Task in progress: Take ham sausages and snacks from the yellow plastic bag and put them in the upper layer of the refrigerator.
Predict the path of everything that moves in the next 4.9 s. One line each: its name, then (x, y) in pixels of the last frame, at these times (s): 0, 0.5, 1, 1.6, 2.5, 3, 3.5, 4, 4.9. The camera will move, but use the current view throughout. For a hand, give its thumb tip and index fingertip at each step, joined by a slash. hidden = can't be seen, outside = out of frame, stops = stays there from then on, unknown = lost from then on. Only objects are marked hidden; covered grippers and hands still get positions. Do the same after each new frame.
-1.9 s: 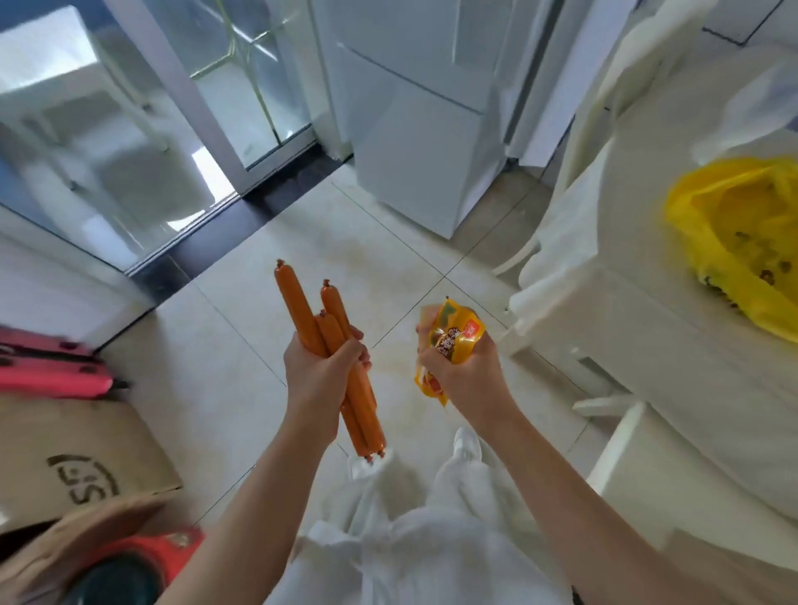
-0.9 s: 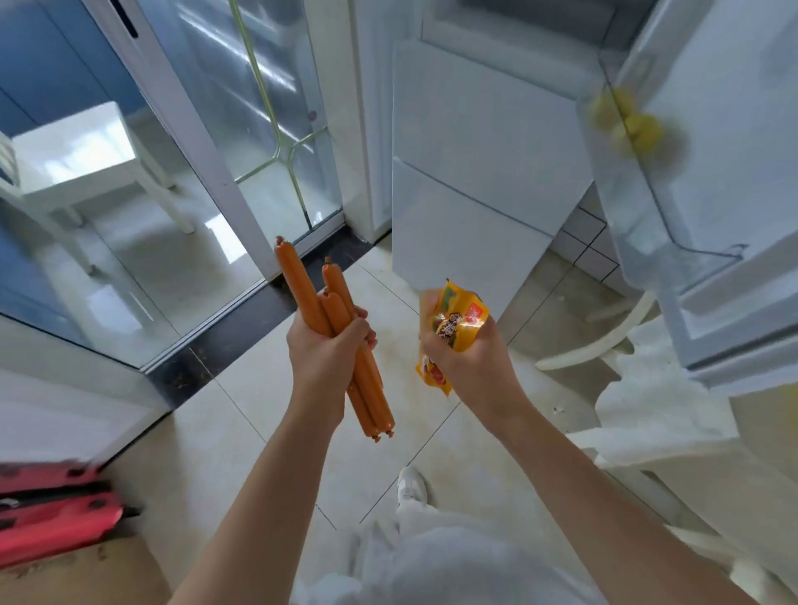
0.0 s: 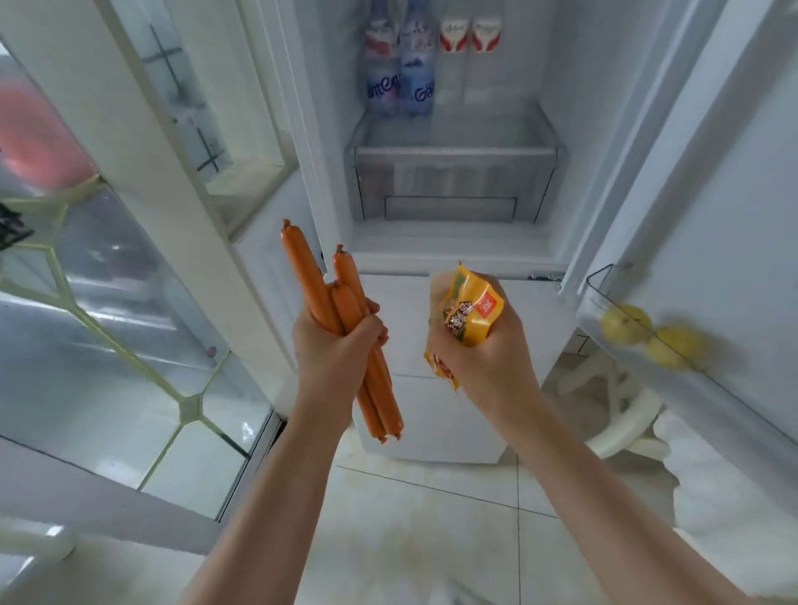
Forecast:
bunch of orange ham sausages: (347, 332) (384, 117) outside outside outside outside hidden hidden hidden
yellow snack packet: (465, 318) (484, 102) outside outside outside outside outside outside outside
left hand: (373, 326)/(360, 297) (408, 131)/(395, 107) outside outside outside outside outside outside outside
right hand: (429, 320)/(447, 285) (455, 112)/(471, 101) outside outside outside outside outside outside outside

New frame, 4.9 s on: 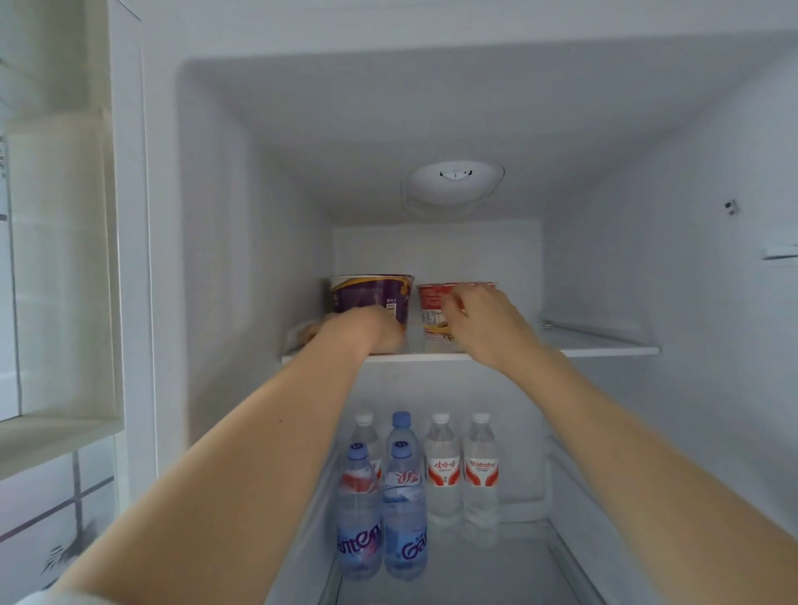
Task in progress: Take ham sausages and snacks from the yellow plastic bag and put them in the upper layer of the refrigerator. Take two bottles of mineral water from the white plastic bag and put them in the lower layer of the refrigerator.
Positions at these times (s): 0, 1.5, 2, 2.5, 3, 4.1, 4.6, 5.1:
yellow snack packet: (441, 334) (425, 339) (425, 339) hidden hidden hidden hidden hidden
left hand: (408, 340)/(380, 340) (400, 355)/(409, 328) outside unknown
right hand: (448, 297)/(457, 321) (503, 358)/(493, 332) outside unknown

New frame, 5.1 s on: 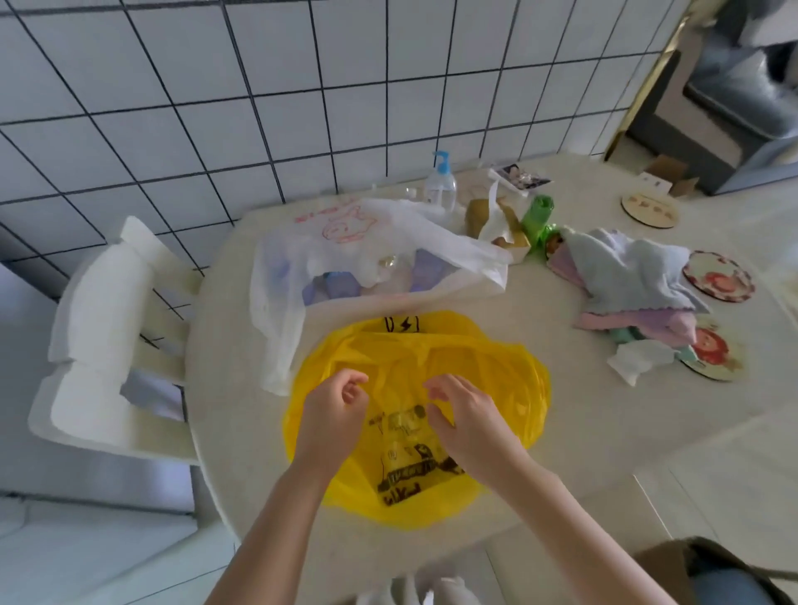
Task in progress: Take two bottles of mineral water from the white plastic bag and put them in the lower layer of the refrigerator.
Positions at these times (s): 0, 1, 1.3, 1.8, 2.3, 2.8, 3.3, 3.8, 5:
white plastic bag: (372, 262) (360, 258) (357, 259) (361, 261) (363, 271) (364, 248) (365, 259) (365, 265) (358, 252)
left hand: (359, 389)/(369, 380) (285, 307)/(269, 286) (251, 288)/(252, 252) (254, 260)/(237, 238) (255, 251)/(255, 251) (292, 228)/(289, 215) (341, 218)/(343, 196) (293, 227)/(293, 212) (286, 267)/(322, 253)
right hand: (426, 397)/(421, 378) (359, 263)/(350, 228) (375, 230)/(356, 219) (352, 208)/(339, 219) (343, 203)/(336, 200) (364, 214)/(349, 185) (431, 228)/(414, 199) (421, 226)/(413, 208) (370, 232)/(413, 214)

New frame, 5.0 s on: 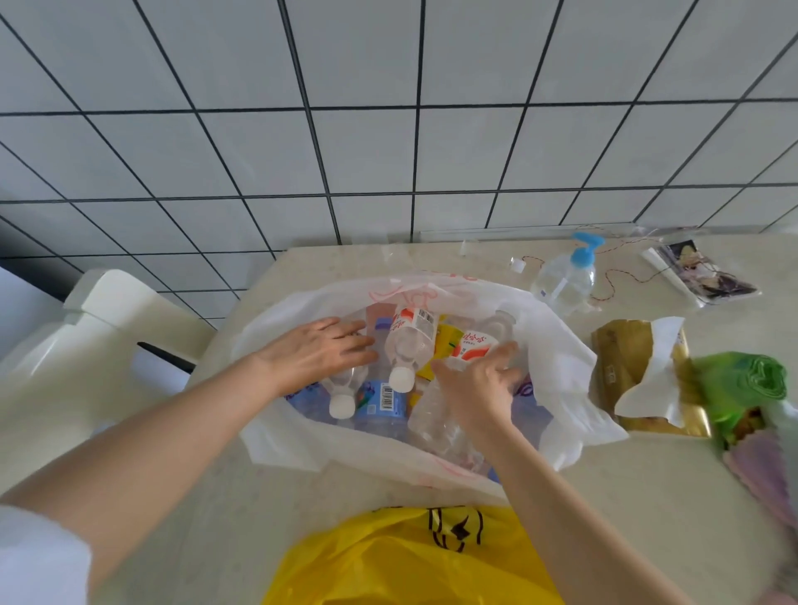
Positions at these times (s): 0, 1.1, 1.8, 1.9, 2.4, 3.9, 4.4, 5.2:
clear water bottle with red and white label: (345, 372) (331, 360) outside outside hidden hidden hidden hidden
clear water bottle with red and white label: (461, 380) (481, 385) outside outside hidden hidden hidden hidden
left hand: (306, 373)/(362, 360) (360, 362)/(318, 316) outside outside unknown
right hand: (438, 360)/(514, 340) (448, 414)/(471, 385) outside unknown

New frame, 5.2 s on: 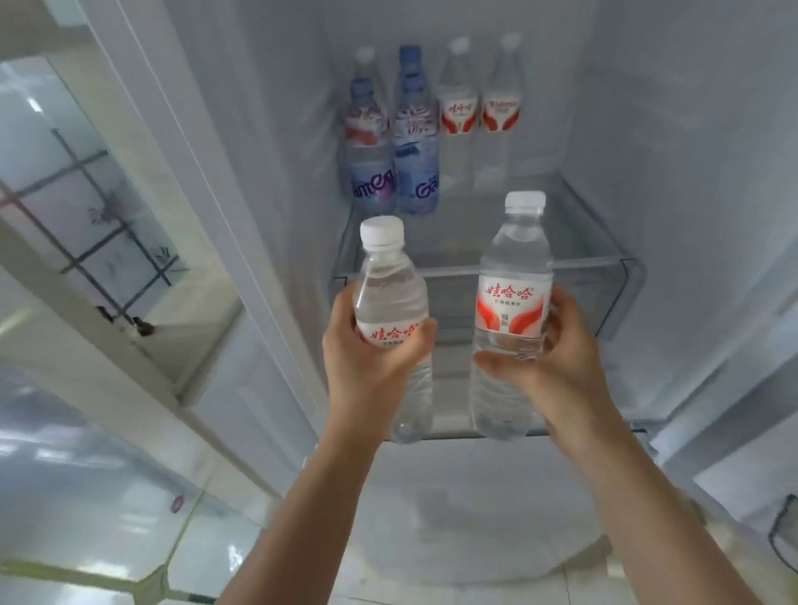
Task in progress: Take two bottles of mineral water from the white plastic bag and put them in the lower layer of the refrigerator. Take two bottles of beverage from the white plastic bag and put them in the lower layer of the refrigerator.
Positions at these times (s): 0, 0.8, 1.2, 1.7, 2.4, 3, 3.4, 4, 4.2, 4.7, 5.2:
clear water bottle with red and white label: (394, 334) (439, 181) (446, 181) (445, 180) (466, 150) (464, 144) (467, 136) (467, 136) hidden hidden hidden
clear water bottle with red and white label: (511, 318) (518, 175) (522, 179) (521, 178) (513, 147) (510, 143) (512, 136) (512, 136) hidden hidden hidden
left hand: (429, 326)/(396, 299) (469, 153)/(439, 126) (475, 168)/(440, 129) (469, 217)/(433, 172) (485, 192)/(443, 152) (454, 205)/(438, 160) (491, 233)/(496, 211) (547, 510)/(569, 490) outside outside unknown
right hand: (471, 362)/(520, 289) (481, 189)/(535, 127) (494, 210)/(535, 141) (494, 218)/(531, 168) (497, 184)/(526, 137) (501, 195)/(526, 159) (545, 239)/(564, 206) (606, 556)/(627, 524) outside unknown

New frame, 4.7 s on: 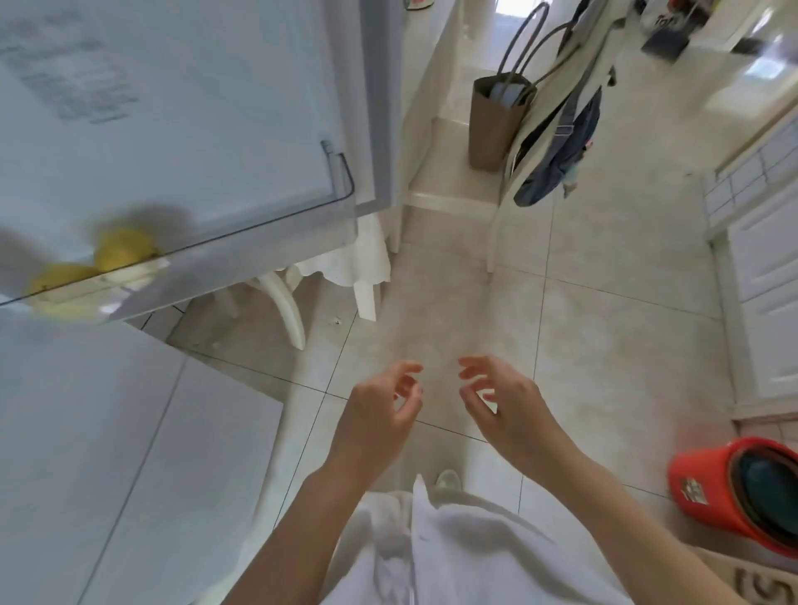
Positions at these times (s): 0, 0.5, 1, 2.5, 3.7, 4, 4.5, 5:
clear water bottle with red and white label: hidden hidden (185, 45) (185, 45) (186, 56) (186, 62) (190, 42) outside
blue bottle with blue cap: hidden hidden (186, 70) (186, 70) (177, 71) (179, 77) (187, 64) (177, 27)
left hand: (419, 386)/(424, 369) (468, 265)/(474, 256) (454, 154)/(456, 149) (267, 31)/(266, 29) (207, 74)/(164, 75) (209, 79)/(160, 80) (204, 65)/(144, 55) (192, 15)/(150, 34)
right hand: (463, 387)/(457, 361) (517, 255)/(512, 241) (483, 129)/(476, 122) (308, 3)/(297, 4) (206, 49)/(176, 52) (193, 62)/(164, 62) (214, 52)/(174, 39) outside

